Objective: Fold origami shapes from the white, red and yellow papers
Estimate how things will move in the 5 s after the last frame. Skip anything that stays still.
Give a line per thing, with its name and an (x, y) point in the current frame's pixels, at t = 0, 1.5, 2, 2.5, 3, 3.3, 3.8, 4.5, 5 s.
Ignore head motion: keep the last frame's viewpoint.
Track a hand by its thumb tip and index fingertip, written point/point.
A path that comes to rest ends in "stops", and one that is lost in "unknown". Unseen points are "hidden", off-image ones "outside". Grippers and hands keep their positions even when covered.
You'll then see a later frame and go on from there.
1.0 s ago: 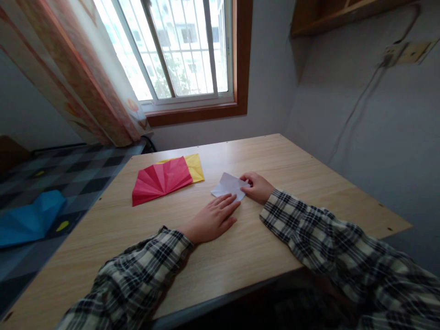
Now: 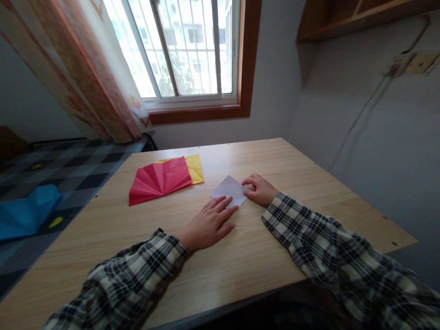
left hand: (234, 226)/(238, 209) (217, 202)/(217, 194) (220, 203)/(229, 200) (222, 204)/(230, 198) (224, 205)/(231, 203) (221, 207)/(232, 204) (223, 206)/(231, 205) (225, 208)/(230, 206) (229, 209)/(234, 206)
right hand: (245, 192)/(241, 188) (248, 195)/(238, 198) (248, 195)/(238, 199) (248, 195)/(237, 197) (249, 196)/(237, 200) (249, 196)/(238, 200) (250, 197)/(239, 201) (241, 200)/(236, 197) (240, 200)/(231, 198)

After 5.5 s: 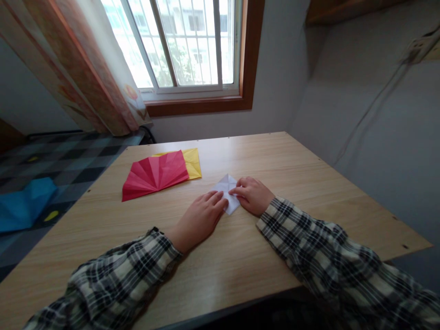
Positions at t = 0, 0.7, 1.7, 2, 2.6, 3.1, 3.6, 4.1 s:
right hand: (237, 196)/(229, 195) (237, 196)/(229, 195) (248, 189)/(239, 193) (247, 189)/(238, 191) (244, 192)/(238, 194) (243, 194)/(240, 197) (242, 194)/(245, 198) (244, 194)/(248, 198)

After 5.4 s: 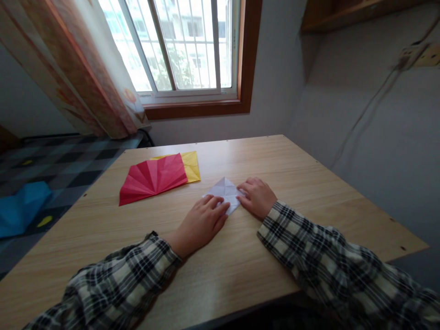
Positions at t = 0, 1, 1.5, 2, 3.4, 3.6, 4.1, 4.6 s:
right hand: (237, 196)/(237, 191) (241, 194)/(236, 189) (237, 186)/(235, 195) (236, 185)/(234, 197) (236, 190)/(234, 200) (236, 190)/(234, 200) (235, 191)/(234, 200) (231, 195)/(230, 199)

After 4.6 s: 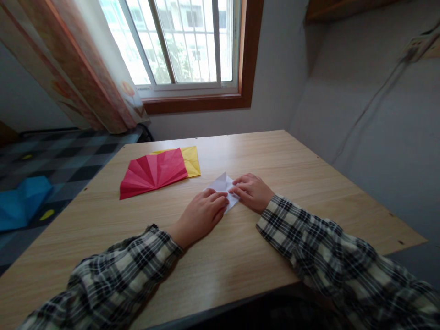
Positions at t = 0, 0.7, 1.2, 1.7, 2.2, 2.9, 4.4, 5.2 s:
right hand: (231, 190)/(230, 194) (231, 191)/(231, 195) (236, 187)/(235, 194) (240, 186)/(240, 195) (241, 187)/(242, 195) (243, 186)/(245, 195) (245, 184)/(247, 194) (243, 187)/(246, 189)

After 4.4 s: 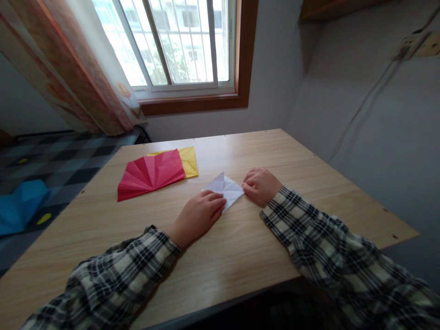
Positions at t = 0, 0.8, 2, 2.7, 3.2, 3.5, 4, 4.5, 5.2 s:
white folded paper: (224, 190) (225, 190) (225, 188) (223, 178) (224, 182) (224, 181) (226, 181) (229, 192) (230, 189)
left hand: (225, 207)/(228, 206) (227, 212)/(227, 206) (221, 206)/(225, 198) (209, 185)/(211, 185) (211, 187)/(211, 184) (211, 187)/(210, 184) (218, 192)/(202, 171) (226, 214)/(235, 210) (227, 216)/(236, 206)
right hand: (242, 184)/(245, 193) (241, 187)/(244, 189) (235, 188)/(230, 188) (236, 180)/(239, 159) (234, 184)/(230, 178) (231, 189)/(227, 184) (234, 183)/(231, 184) (238, 190)/(237, 193) (238, 188)/(241, 189)

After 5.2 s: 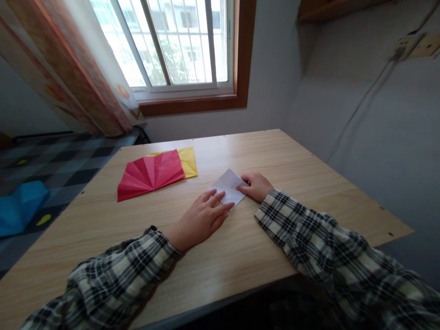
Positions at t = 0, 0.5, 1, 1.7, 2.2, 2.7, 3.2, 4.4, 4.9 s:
right hand: (237, 188)/(240, 189) (237, 187)/(239, 189) (238, 188)/(234, 171) (239, 184)/(234, 181) (240, 186)/(231, 184) (243, 189)/(230, 189) (242, 191)/(230, 192) (237, 202)/(229, 191) (237, 201)/(229, 195)

